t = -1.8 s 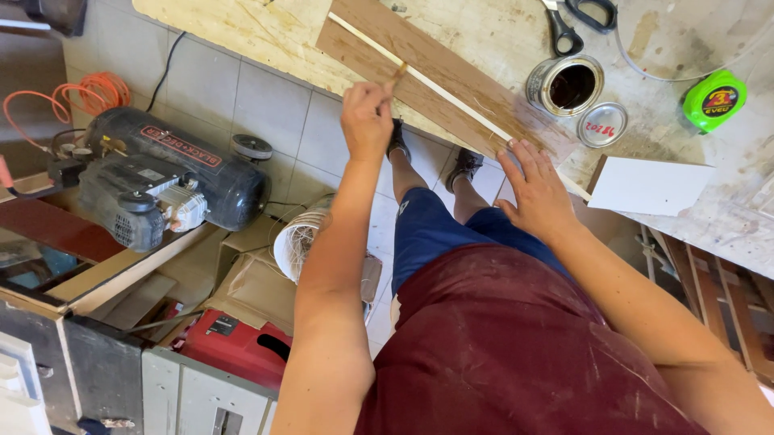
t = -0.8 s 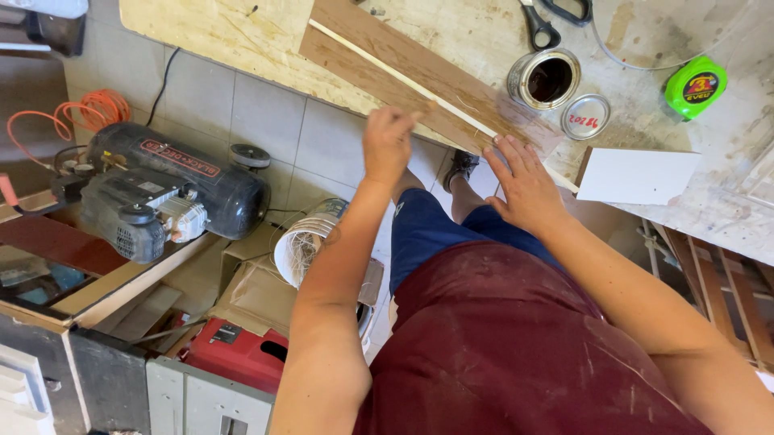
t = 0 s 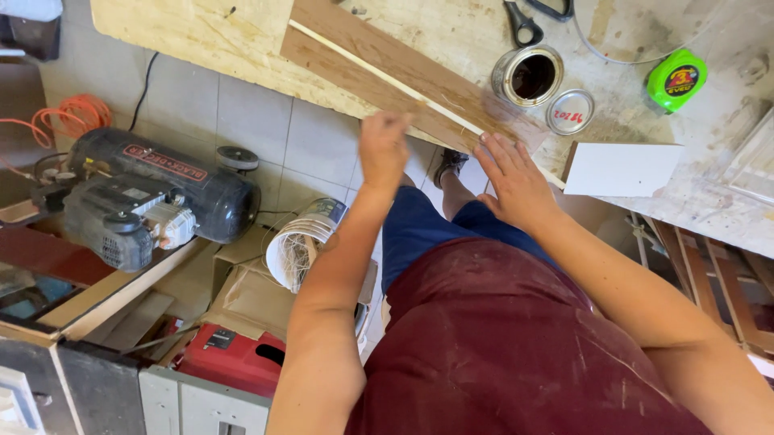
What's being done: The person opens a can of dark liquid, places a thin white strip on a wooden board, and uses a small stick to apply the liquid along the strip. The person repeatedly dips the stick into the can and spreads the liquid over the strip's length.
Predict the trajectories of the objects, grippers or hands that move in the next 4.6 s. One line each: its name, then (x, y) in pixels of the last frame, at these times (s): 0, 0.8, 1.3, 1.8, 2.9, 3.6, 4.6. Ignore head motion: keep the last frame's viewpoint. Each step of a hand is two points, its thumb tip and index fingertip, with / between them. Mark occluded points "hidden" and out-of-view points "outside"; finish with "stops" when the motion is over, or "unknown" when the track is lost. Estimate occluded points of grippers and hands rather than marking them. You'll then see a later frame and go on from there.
small wooden applicator stick: (411, 114) (451, 133) (404, 107) (529, 80) (446, 114) (424, 123) (434, 126)
thin white strip: (427, 101) (419, 97) (419, 94) (415, 92) (431, 104) stops
left hand: (402, 122)/(407, 130) (437, 141)/(439, 137) (407, 125)/(408, 122) (496, 85)/(512, 94) (423, 134)/(403, 151) (418, 136)/(418, 130) (432, 143)/(431, 147)
right hand: (481, 197)/(476, 147) (493, 199)/(494, 152) stops

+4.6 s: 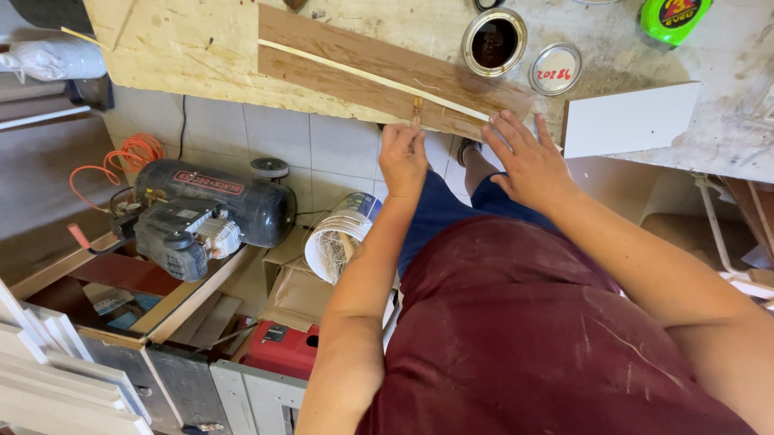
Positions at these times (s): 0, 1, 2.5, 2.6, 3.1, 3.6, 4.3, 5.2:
small wooden applicator stick: (416, 114) (453, 125) outside (410, 21) (391, 90) (409, 116) (424, 121) (442, 134)
thin white strip: (406, 89) (407, 88) (405, 96) (390, 90) (385, 92) (376, 87) stops
brown wooden board: (387, 77) (390, 76) (371, 80) (363, 80) (359, 77) (356, 75) (355, 71) (351, 75)
left hand: (418, 131)/(417, 135) (450, 137)/(449, 136) (437, 22)/(440, 17) (332, 83)/(313, 93) (371, 115)/(363, 126) (407, 132)/(407, 135) (419, 139)/(423, 147) (431, 141)/(436, 150)
right hand: (495, 180)/(483, 128) (510, 180)/(505, 131) (475, 172)/(466, 126) (476, 172)/(467, 127) (479, 173)/(470, 129) (482, 173)/(472, 127) (489, 168)/(482, 127) (490, 166)/(482, 128)

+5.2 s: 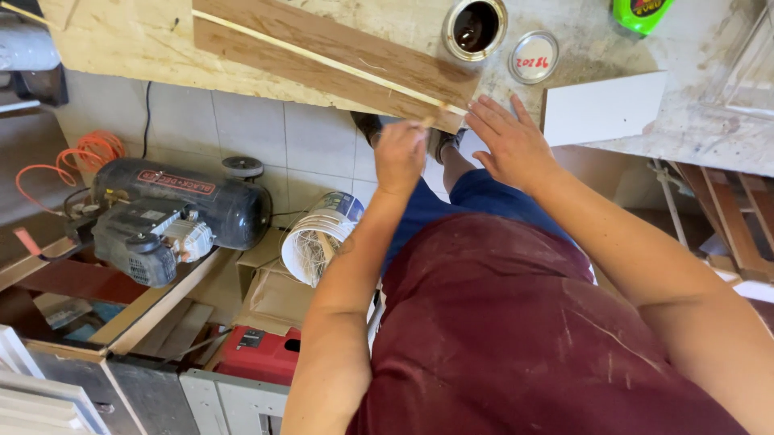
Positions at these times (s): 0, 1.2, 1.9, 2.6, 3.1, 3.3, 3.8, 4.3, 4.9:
small wooden applicator stick: (427, 122) (306, 73) (204, 33) (198, 25) outside outside outside outside outside
thin white strip: (357, 73) (353, 67) (361, 64) (358, 62) (342, 64) (341, 63) (337, 64) (274, 47) (270, 26)
brown wooden board: (333, 60) (327, 57) (316, 51) stops
left hand: (416, 129)/(420, 138) (303, 91)/(306, 101) (207, 63)/(215, 62) (194, 50)/(192, 38) (201, 13)/(204, 17) (202, 13)/(202, 19) (196, 16)/(199, 24) (107, 3)/(116, 12) outside
right hand: (474, 155)/(466, 116) (470, 153)/(469, 114) (468, 139)/(469, 115) (469, 130)/(467, 111) (475, 120)/(473, 112) (472, 117)/(470, 112) (467, 119)/(471, 115) (420, 102)/(422, 99) (433, 91)/(418, 87)

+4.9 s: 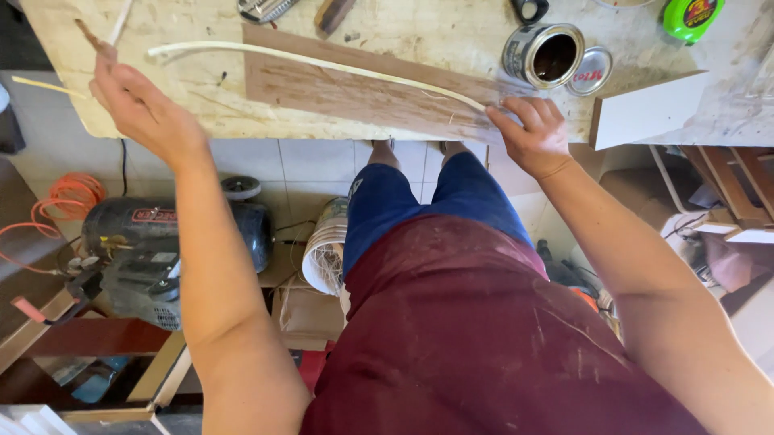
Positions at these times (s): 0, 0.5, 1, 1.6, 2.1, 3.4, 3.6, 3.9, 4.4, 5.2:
small wooden applicator stick: (92, 39) (447, 82) (241, 131) (209, 104) (235, 110) hidden hidden (553, 69) (589, 50) (442, 141)
thin white strip: (327, 64) (382, 68) (343, 66) (350, 59) (357, 55) (309, 77) (319, 77) (311, 77) (322, 72) (339, 88)
left hand: (118, 73)/(111, 47) (425, 108)/(429, 94) (258, 128)/(234, 126) (217, 119)/(215, 119) (246, 124)/(236, 123) unknown
right hand: (504, 110)/(489, 109) (488, 127)/(483, 116) (433, 159)/(429, 165) (457, 139)/(461, 131) (456, 136)/(461, 133) (459, 130)/(450, 103) (460, 137)/(458, 108) (465, 139)/(466, 128) (467, 144)/(471, 137) (474, 150)/(464, 116)

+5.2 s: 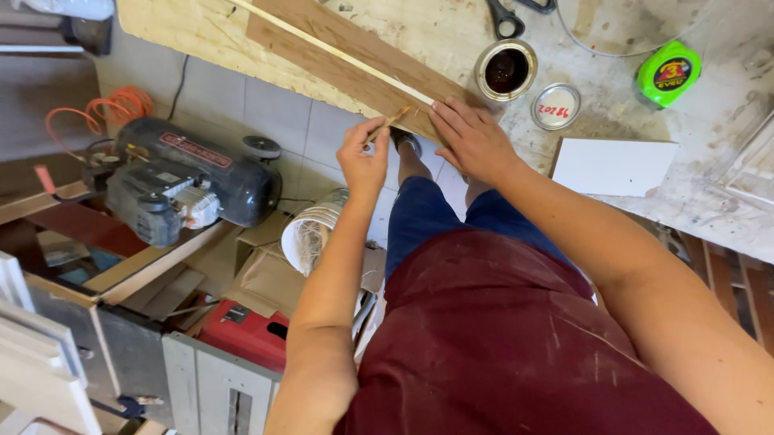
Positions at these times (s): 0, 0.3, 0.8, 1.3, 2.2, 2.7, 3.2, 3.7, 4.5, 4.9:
small wooden applicator stick: (392, 121) (396, 102) (415, 110) (426, 116) (425, 115) (430, 116) (423, 113) (427, 113) (419, 111) (394, 96)
thin white strip: (311, 40) (313, 48) (315, 53) (321, 53) (326, 57) (320, 58) stops
left hand: (385, 128)/(383, 119) (390, 117)/(392, 108) (401, 124)/(404, 118) (411, 124)/(416, 127) (406, 123)/(416, 120) (408, 123)/(422, 120) (404, 123)/(418, 120) (417, 124)/(422, 116) (406, 122)/(408, 116) (387, 112)/(390, 106)
right hand: (433, 151)/(429, 114) (435, 154)/(431, 115) (434, 151)/(431, 115) (434, 152)/(434, 117) (436, 152)/(434, 119) (444, 155)/(449, 124) stops

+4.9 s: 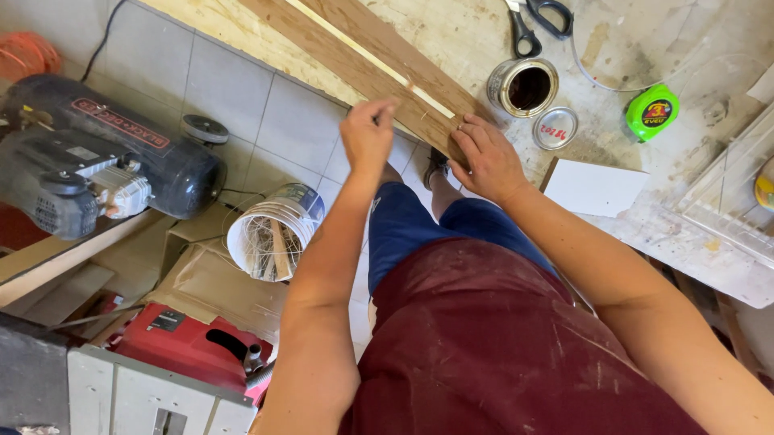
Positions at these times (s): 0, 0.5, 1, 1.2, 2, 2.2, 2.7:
small wooden applicator stick: (400, 94) (401, 103) (399, 95) (410, 101) (415, 108) (408, 104) (411, 103)
thin white strip: (351, 42) (351, 42) (351, 42) (351, 42) (351, 42) (351, 42) outside
left hand: (390, 110)/(395, 104) (387, 109)/(394, 108) (384, 106)/(392, 110) (391, 111)/(400, 115) (399, 123)/(410, 123) (395, 115)/(403, 115) (401, 116)/(405, 105)
right hand: (447, 159)/(453, 133) (447, 159)/(453, 134) (448, 158)/(456, 133) (448, 158)/(456, 133) (448, 158)/(456, 133) (451, 154)/(461, 130) (447, 110)/(451, 92)

